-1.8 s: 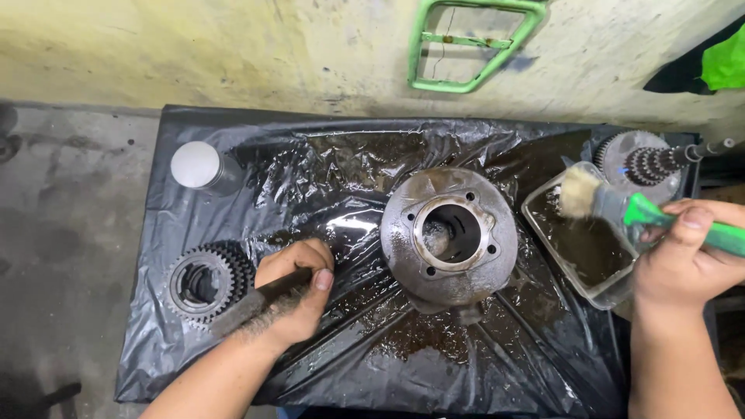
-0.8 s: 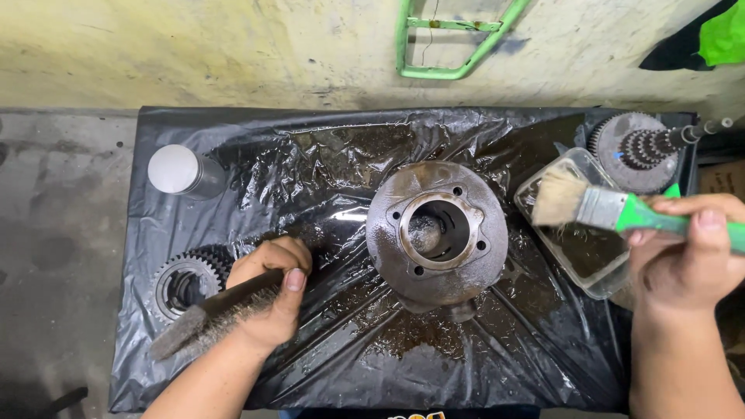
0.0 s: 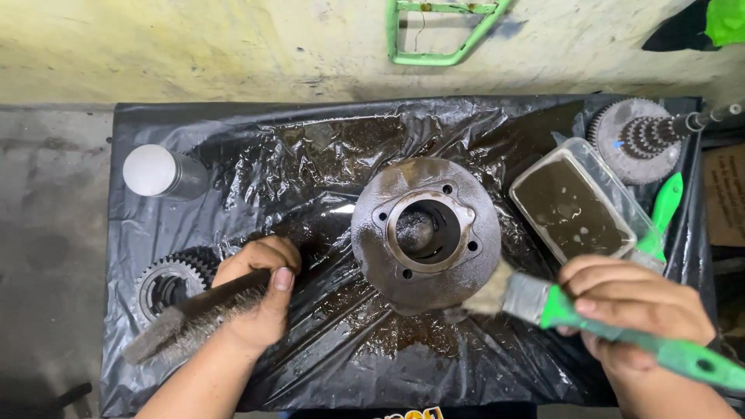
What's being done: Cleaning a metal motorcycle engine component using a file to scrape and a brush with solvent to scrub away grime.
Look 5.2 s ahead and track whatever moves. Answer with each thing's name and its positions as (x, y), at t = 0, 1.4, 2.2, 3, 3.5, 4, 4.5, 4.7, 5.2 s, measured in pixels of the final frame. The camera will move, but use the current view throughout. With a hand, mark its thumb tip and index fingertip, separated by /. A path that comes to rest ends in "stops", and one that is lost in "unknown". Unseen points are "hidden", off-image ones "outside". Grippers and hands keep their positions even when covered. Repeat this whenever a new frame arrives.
wooden wire brush: (198, 314) (208, 310) (234, 310) (245, 294) (256, 272) (254, 276) (288, 215) (283, 209) (302, 218)
green-handled paintbrush: (582, 318) (565, 342) (492, 361) (485, 363) (486, 359) (475, 359) (545, 344) (612, 315) (571, 281)
left hand: (289, 269)/(283, 281) (294, 266)/(288, 280) (294, 265)/(287, 282) (301, 261)/(291, 278) (310, 267)/(297, 277) (314, 266)/(308, 275) (306, 250)/(320, 245) (299, 250)/(319, 217) (305, 260)/(323, 225)
right hand: (638, 367)/(587, 312) (619, 394)/(562, 333) (487, 375)/(497, 354) (493, 407)/(473, 380) (487, 410)/(478, 370) (462, 396)/(449, 373) (560, 383)/(536, 343) (673, 348)/(643, 318) (607, 285)/(583, 251)

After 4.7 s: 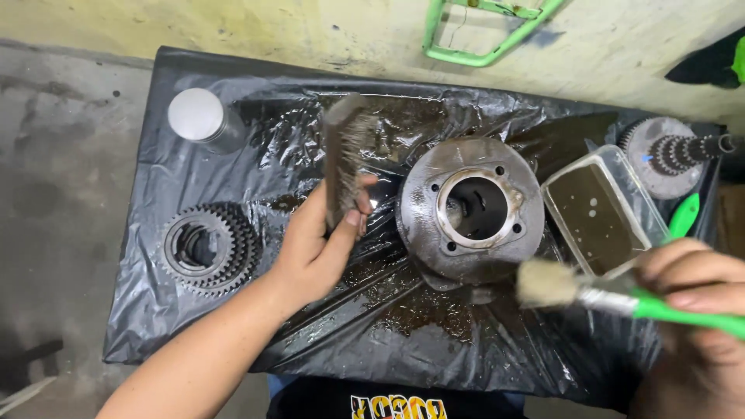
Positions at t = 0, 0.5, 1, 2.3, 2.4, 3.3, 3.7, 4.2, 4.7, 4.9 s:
wooden wire brush: (342, 169) (358, 181) (348, 183) (339, 174) (334, 171) (346, 180) (340, 176) (337, 179) (337, 177) (344, 177)
green-handled paintbrush: (646, 305) (621, 265) (618, 227) (640, 180) (640, 183) (608, 245) (647, 165) (635, 183) (616, 225) (649, 181)
right hand: (708, 336)/(675, 311) (662, 267)/(632, 240) (615, 200)/(604, 215) (652, 155)/(649, 163) (666, 166)/(673, 166) (623, 245)/(598, 230) (682, 145)/(663, 151) (653, 166)/(637, 170) (622, 218)/(601, 215) (684, 160)/(672, 166)

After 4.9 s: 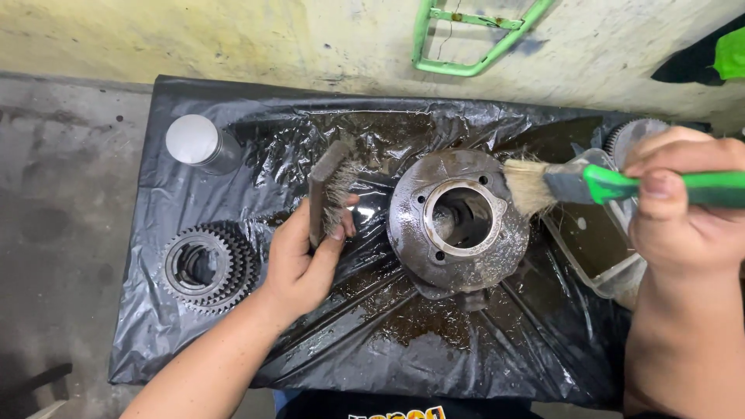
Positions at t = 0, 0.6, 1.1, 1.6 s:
green-handled paintbrush: (623, 186) (624, 196) (619, 172) (589, 269)
right hand: (653, 165)/(644, 170) (669, 181)/(648, 182) (641, 159)/(641, 157) (626, 280)/(592, 259)

